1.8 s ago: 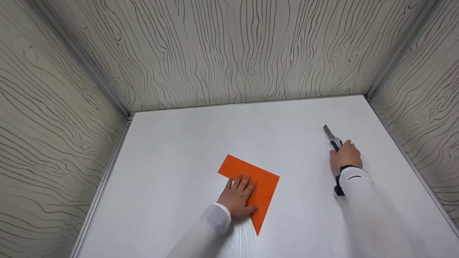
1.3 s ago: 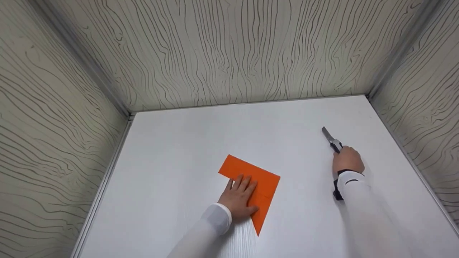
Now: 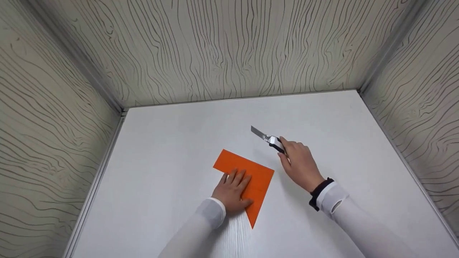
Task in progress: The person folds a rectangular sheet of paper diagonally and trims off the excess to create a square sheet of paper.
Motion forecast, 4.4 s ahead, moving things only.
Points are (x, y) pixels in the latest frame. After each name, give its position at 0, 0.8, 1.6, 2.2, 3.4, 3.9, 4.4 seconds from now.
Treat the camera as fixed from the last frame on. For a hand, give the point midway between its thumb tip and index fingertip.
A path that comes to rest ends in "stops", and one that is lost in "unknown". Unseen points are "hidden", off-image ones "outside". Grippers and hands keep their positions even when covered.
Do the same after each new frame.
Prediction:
silver and black utility knife: (278, 145) (278, 174) (280, 189) (282, 191) (280, 190) (279, 183) (281, 182)
folded orange paper sheet: (255, 181) (250, 177) (251, 177) (249, 178) stops
right hand: (285, 152) (285, 181) (289, 194) (289, 196) (290, 194) (288, 191) (289, 189)

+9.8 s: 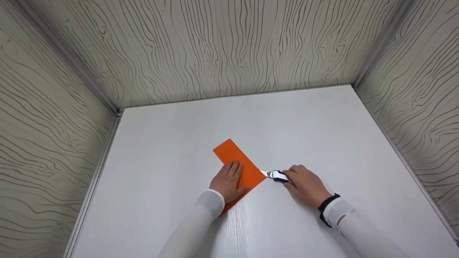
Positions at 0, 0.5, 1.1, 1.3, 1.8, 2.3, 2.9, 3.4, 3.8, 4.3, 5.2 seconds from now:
silver and black utility knife: (280, 176) (278, 178) (276, 176) (276, 176) (277, 176) (273, 174) (274, 172) (272, 174) (270, 172) stops
right hand: (289, 186) (288, 187) (286, 186) (286, 185) (287, 186) (283, 183) (284, 183) (282, 184) (280, 183) (282, 181) (279, 179)

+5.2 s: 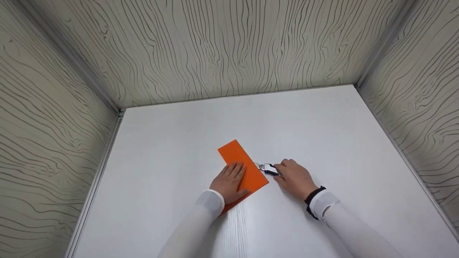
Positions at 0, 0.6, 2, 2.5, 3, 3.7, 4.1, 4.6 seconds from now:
silver and black utility knife: (271, 169) (273, 169) (272, 165) (270, 164) (267, 162) (267, 159) (266, 157) (263, 154)
right hand: (280, 179) (283, 179) (281, 176) (279, 174) (275, 172) (276, 169) (274, 167) (272, 165)

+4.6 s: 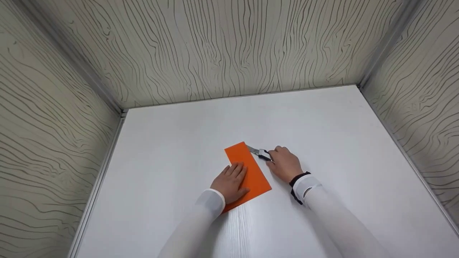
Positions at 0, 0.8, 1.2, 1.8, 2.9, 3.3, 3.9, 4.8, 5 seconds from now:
silver and black utility knife: (265, 155) (262, 152) (264, 150) (289, 145) (330, 143) (328, 145) (328, 145) (332, 149) (332, 149)
right hand: (274, 166) (271, 164) (273, 162) (297, 156) (337, 153) (335, 155) (335, 155) (283, 171) (261, 193)

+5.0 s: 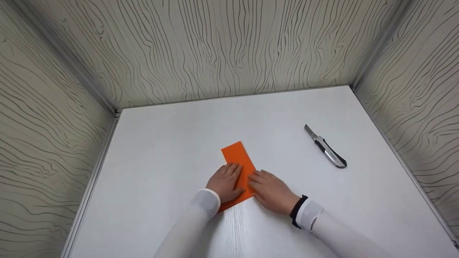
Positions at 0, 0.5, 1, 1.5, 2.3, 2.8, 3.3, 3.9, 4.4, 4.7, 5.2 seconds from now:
folded orange paper sheet: (244, 178) (245, 174) (241, 178) (242, 179) (242, 178) (245, 178) (246, 178) (246, 178) (244, 175) (245, 172) (265, 181)
rectangular orange paper strip: hidden hidden hidden hidden (243, 163) (265, 157) (290, 151) stops
right hand: (256, 193) (250, 196) (252, 198) (256, 194) (258, 183) (280, 171) (304, 165) (296, 166) (266, 179) (266, 177) (275, 166)

